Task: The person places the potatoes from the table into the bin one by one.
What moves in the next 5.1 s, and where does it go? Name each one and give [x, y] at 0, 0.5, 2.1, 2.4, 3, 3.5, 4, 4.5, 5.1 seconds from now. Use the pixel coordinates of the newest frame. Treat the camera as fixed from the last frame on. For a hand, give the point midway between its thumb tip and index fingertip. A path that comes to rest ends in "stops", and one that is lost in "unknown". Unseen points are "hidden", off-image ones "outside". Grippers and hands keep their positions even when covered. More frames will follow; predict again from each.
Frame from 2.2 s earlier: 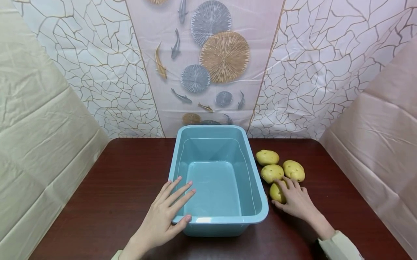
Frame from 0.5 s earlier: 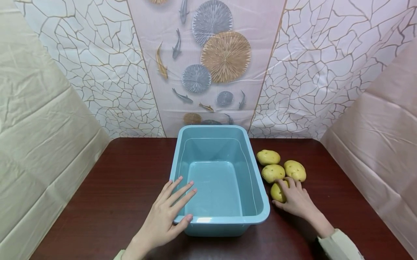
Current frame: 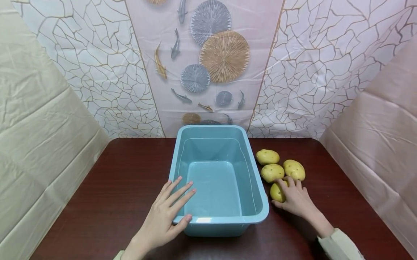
yellow potato: [280, 191] [279, 191] [279, 186] [278, 183] [281, 180] [282, 178] [281, 175] [278, 172] [273, 170]
right hand: [277, 189] [277, 189] [276, 184] [275, 181] [276, 179] [277, 177] [277, 175] [274, 173] [268, 170]

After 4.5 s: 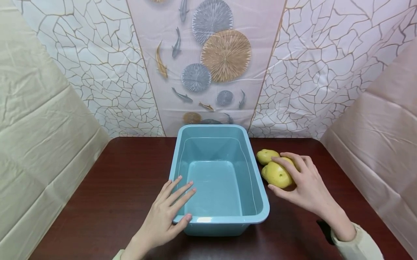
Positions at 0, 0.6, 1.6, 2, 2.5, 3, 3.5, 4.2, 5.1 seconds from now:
yellow potato: [280, 173] [274, 170] [263, 167] [257, 167] [250, 167] [245, 170] [243, 172] [239, 172] [236, 166]
right hand: [275, 173] [269, 171] [257, 168] [250, 168] [245, 170] [240, 174] [237, 177] [234, 179] [231, 173]

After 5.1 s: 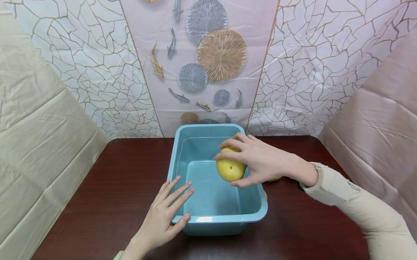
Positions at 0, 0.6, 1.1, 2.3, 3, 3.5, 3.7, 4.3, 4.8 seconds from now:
yellow potato: [231, 165] [222, 199] stops
right hand: [227, 172] [228, 168] [232, 169] [248, 169] [254, 167] [258, 165] [260, 166] [264, 169] [265, 175]

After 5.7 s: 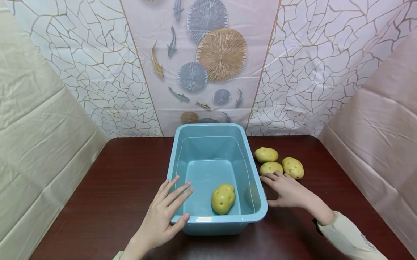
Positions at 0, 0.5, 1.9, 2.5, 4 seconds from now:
right hand: [265, 189] [262, 194] [265, 196] [264, 197] [265, 200]

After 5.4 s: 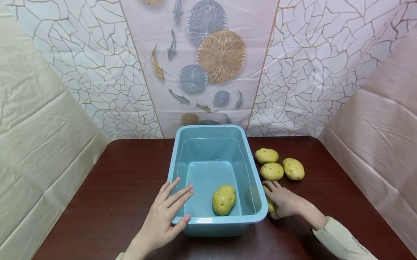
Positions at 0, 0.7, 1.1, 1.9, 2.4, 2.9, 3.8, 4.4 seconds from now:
yellow potato: [269, 202] [269, 203] [270, 202] [273, 198] [277, 193] [281, 188] [281, 180] [282, 175]
right hand: [268, 201] [268, 200] [270, 201] [273, 197] [276, 193] [278, 189] [278, 181] [277, 176]

